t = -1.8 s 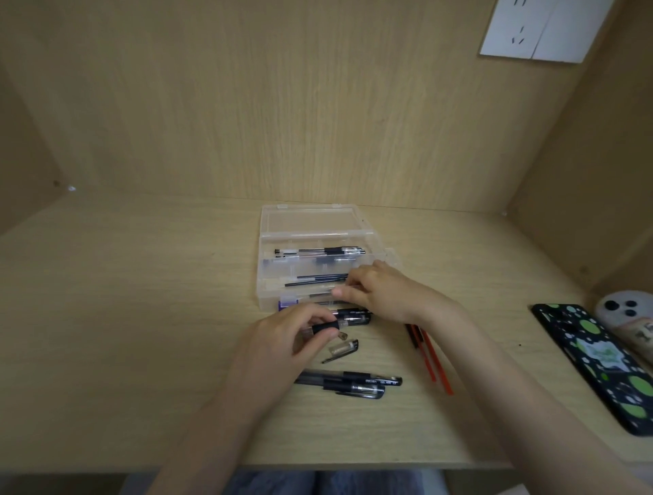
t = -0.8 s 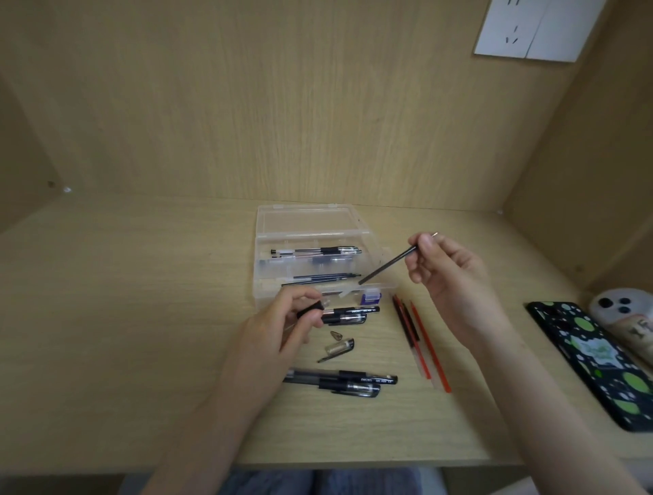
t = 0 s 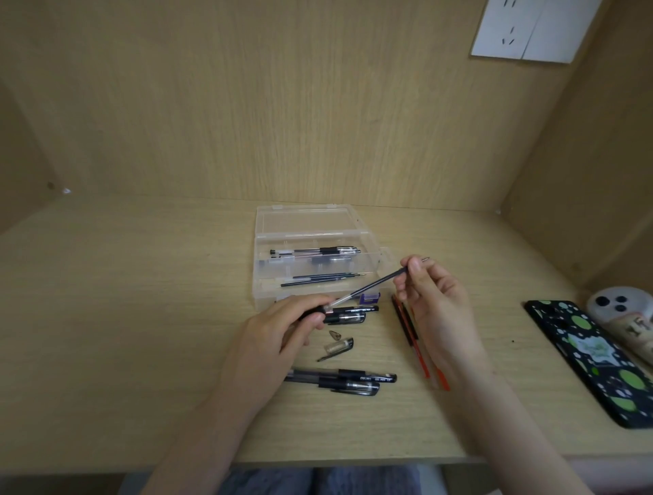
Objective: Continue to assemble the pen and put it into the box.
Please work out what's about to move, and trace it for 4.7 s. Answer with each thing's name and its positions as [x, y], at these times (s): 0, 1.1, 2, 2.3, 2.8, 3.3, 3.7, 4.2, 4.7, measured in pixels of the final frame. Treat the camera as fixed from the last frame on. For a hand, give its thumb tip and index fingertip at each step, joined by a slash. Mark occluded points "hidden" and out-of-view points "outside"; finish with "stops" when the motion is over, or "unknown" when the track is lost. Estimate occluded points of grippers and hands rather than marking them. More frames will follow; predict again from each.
small metal pen tip: [335, 335] hidden [351, 300] [339, 310] [337, 315] [340, 314] [338, 315] [338, 319] [339, 306]
left hand: [320, 316]/[335, 293] [320, 320]/[328, 306] [324, 321]/[330, 308] [324, 324]/[331, 312] [332, 326]/[335, 312] [330, 328]/[335, 314] [335, 327]/[335, 315] [334, 332]/[337, 315] [325, 323]/[330, 307]
right hand: [412, 261]/[398, 265] [331, 329]/[330, 329] [353, 304]/[350, 294] [340, 313]/[338, 306] [331, 317]/[336, 316] [342, 290]/[343, 323] [337, 303]/[338, 315] [334, 316]/[337, 318] [347, 333]/[346, 332]

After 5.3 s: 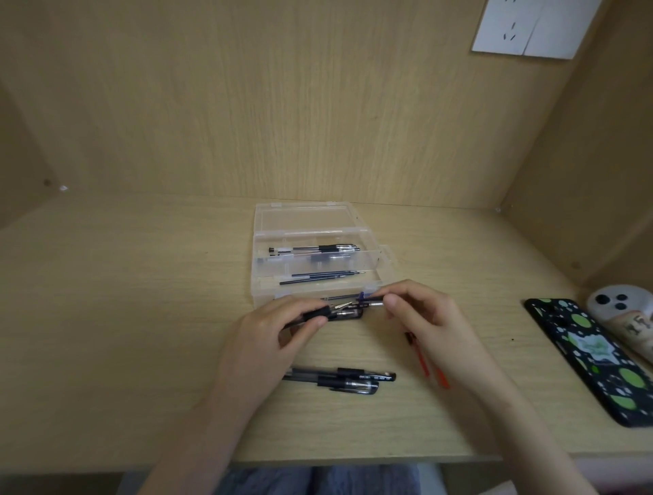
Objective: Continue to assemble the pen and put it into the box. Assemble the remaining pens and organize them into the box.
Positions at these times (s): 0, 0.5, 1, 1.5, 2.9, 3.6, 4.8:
clear gel pen with black grip: [302, 319] [307, 326] [313, 326] [334, 221] [311, 250] stops
clear pen cap with black clip: [371, 302] [347, 318] [346, 320] [375, 219] [345, 248] stops
clear gel pen with black grip: hidden hidden hidden [322, 317] [308, 327] [296, 325] [303, 325]
clear pen cap with black clip: [348, 314] [348, 314] [348, 314] [347, 313] [344, 316] [349, 321] [334, 355]
small metal pen tip: hidden hidden hidden hidden hidden [329, 313] [343, 320]
left hand: [326, 319]/[332, 302] [335, 334]/[333, 313] [341, 333]/[335, 320] [327, 321]/[334, 308] [333, 321]/[332, 314] [336, 327]/[321, 305] [334, 324]/[336, 316]
right hand: [385, 297]/[373, 297] [347, 317]/[337, 310] [349, 316]/[337, 313] [381, 216]/[371, 214] [336, 322]/[333, 310] [340, 327]/[338, 319] [336, 331]/[334, 309]

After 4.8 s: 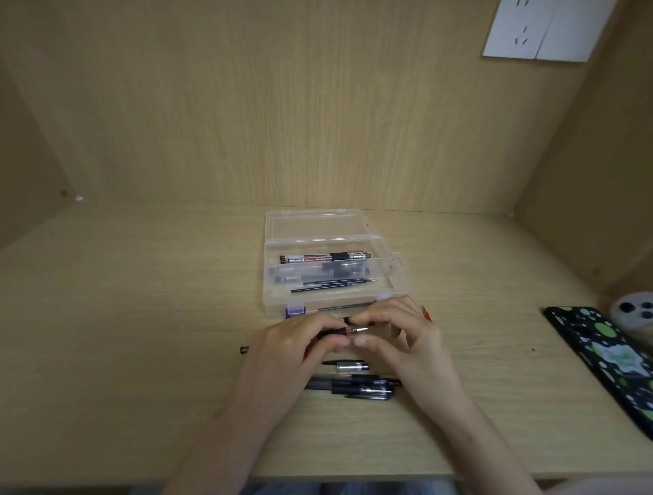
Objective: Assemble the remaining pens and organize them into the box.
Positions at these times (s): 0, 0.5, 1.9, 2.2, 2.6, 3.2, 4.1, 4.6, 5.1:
clear gel pen with black grip: [317, 335] [319, 335] [315, 330] [321, 333] [322, 333] [325, 333] [323, 332] [312, 320] [313, 321]
small metal pen tip: [358, 330] [358, 329] hidden [353, 345] stops
red ink refill: hidden hidden [350, 320] [355, 323] [442, 306] [435, 349] [435, 349] [435, 349] hidden
black ink refill: [342, 307] [342, 307] [342, 307] [342, 307] [342, 307] [342, 307] [345, 293] [360, 287] [400, 281]
left hand: [349, 334]/[350, 325] [352, 337]/[348, 325] [341, 336]/[345, 320] [346, 340]/[352, 324] [346, 341]/[353, 321] [349, 340]/[358, 323] [345, 337]/[352, 318] [336, 318]/[338, 301] [335, 323]/[339, 307]
right hand: [351, 341]/[348, 318] [352, 337]/[352, 317] [347, 339]/[344, 322] [363, 330]/[355, 323] [457, 253]/[450, 261] [417, 279]/[416, 290] [356, 289]/[360, 292] [383, 287]/[379, 278] [426, 258]/[417, 267]

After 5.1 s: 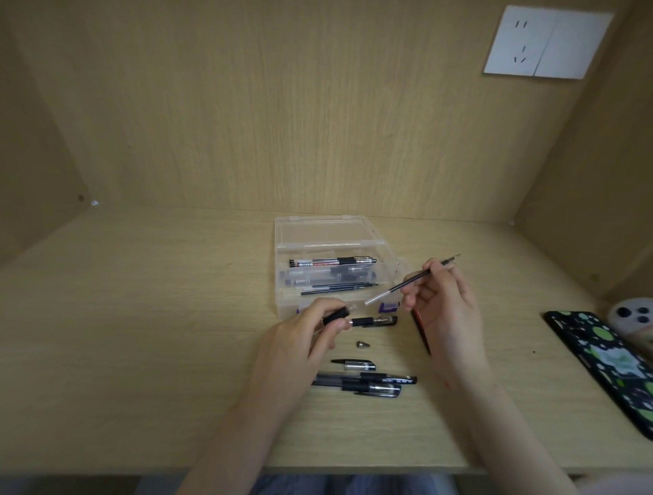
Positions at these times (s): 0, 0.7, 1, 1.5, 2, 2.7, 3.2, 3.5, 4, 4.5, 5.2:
clear gel pen with black grip: [325, 320] [327, 325] [325, 322] [326, 322] [329, 330] [334, 332] [333, 331] [334, 333] [325, 317] [327, 320] [344, 332]
clear pen cap with black clip: [357, 364] [357, 364] [357, 364] [357, 364] [357, 364] [357, 364] [357, 364] [357, 364] [354, 364] [384, 309] [372, 327]
small metal pen tip: [362, 344] [362, 344] [362, 344] [378, 307] [373, 318] [369, 327] [367, 324] [367, 327] [359, 303] [364, 307] hidden
black ink refill: [410, 281] [397, 286] [358, 306] [361, 309] hidden hidden hidden hidden hidden hidden hidden
left hand: [346, 322]/[350, 308] [349, 327]/[352, 309] [346, 322]/[350, 302] [345, 320]/[351, 306] [351, 328]/[356, 319] [356, 334]/[362, 323] [354, 332]/[361, 321] [355, 332]/[362, 323] [342, 315]/[344, 302] [343, 319]/[347, 304] [350, 333]/[359, 321]
right hand: [432, 263]/[424, 271] [416, 272]/[403, 279] [364, 336]/[361, 327] [375, 317]/[376, 307] [368, 327]/[366, 315] [366, 318]/[370, 331] [372, 320]/[370, 317] [365, 326]/[366, 321] [353, 360]/[353, 346] [380, 314]/[375, 307] [374, 327]/[363, 319]

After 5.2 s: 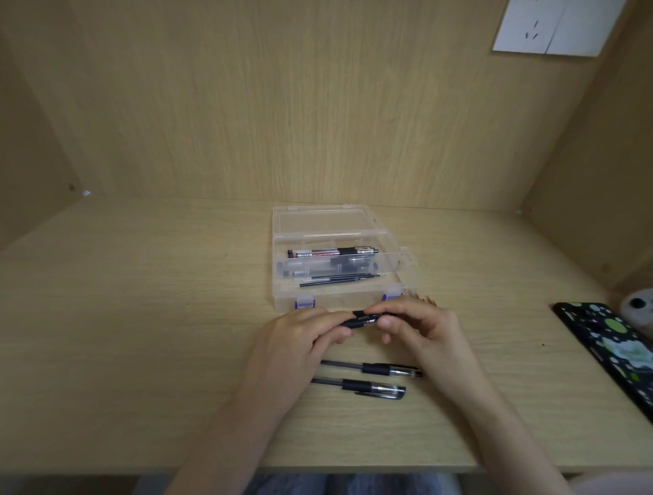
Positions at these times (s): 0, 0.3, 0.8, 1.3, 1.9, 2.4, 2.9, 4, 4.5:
clear gel pen with black grip: [344, 325] [346, 324] [368, 255] [332, 247] stops
clear pen cap with black clip: [374, 319] [375, 317] [414, 260] [361, 238] [367, 250] stops
clear gel pen with black grip: [355, 366] [355, 366] [356, 366] [353, 343] [335, 323] [332, 331] [322, 334] [332, 331] [329, 330]
clear pen cap with black clip: [405, 371] [405, 371] [405, 371] [399, 339] [373, 316] [377, 323] [374, 325] [356, 346] [356, 346]
left hand: [351, 326]/[360, 314] [356, 324]/[363, 316] [381, 364]/[378, 351] [371, 346]/[368, 338] [358, 327]/[361, 316] [365, 326]/[363, 324] [365, 327]/[361, 322] [362, 334]/[362, 325] [362, 333]/[360, 321]
right hand: [376, 319]/[364, 311] [375, 315]/[362, 309] [420, 261]/[407, 254] [362, 237]/[351, 231] [371, 310]/[363, 317] [363, 331]/[360, 319] [366, 334]/[361, 320] [367, 333]/[364, 327] [363, 338]/[366, 311]

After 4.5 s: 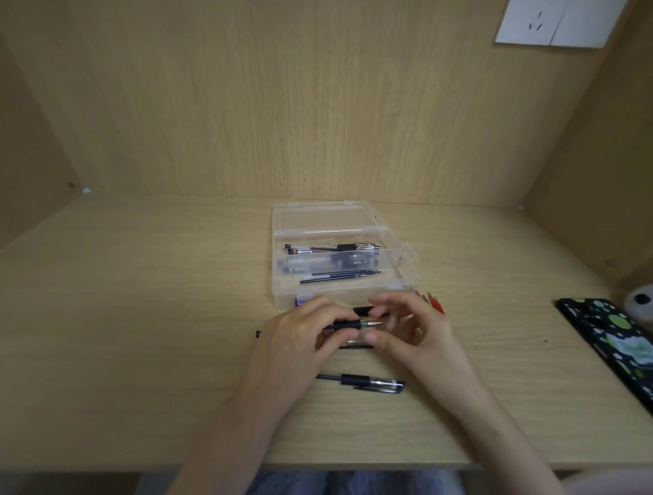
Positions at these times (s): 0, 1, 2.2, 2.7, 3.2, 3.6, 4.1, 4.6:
small metal pen tip: [372, 324] [375, 324] [370, 368] stops
dark ink refill with clear end: hidden hidden [377, 319] [420, 294] [424, 338] [412, 344] stops
right hand: [364, 335]/[366, 307] [369, 329]/[367, 309] [374, 331]/[372, 315] [464, 267]/[459, 273] [427, 282]/[428, 294] [363, 257]/[355, 258] [348, 265]/[355, 281] [348, 274]/[367, 292]

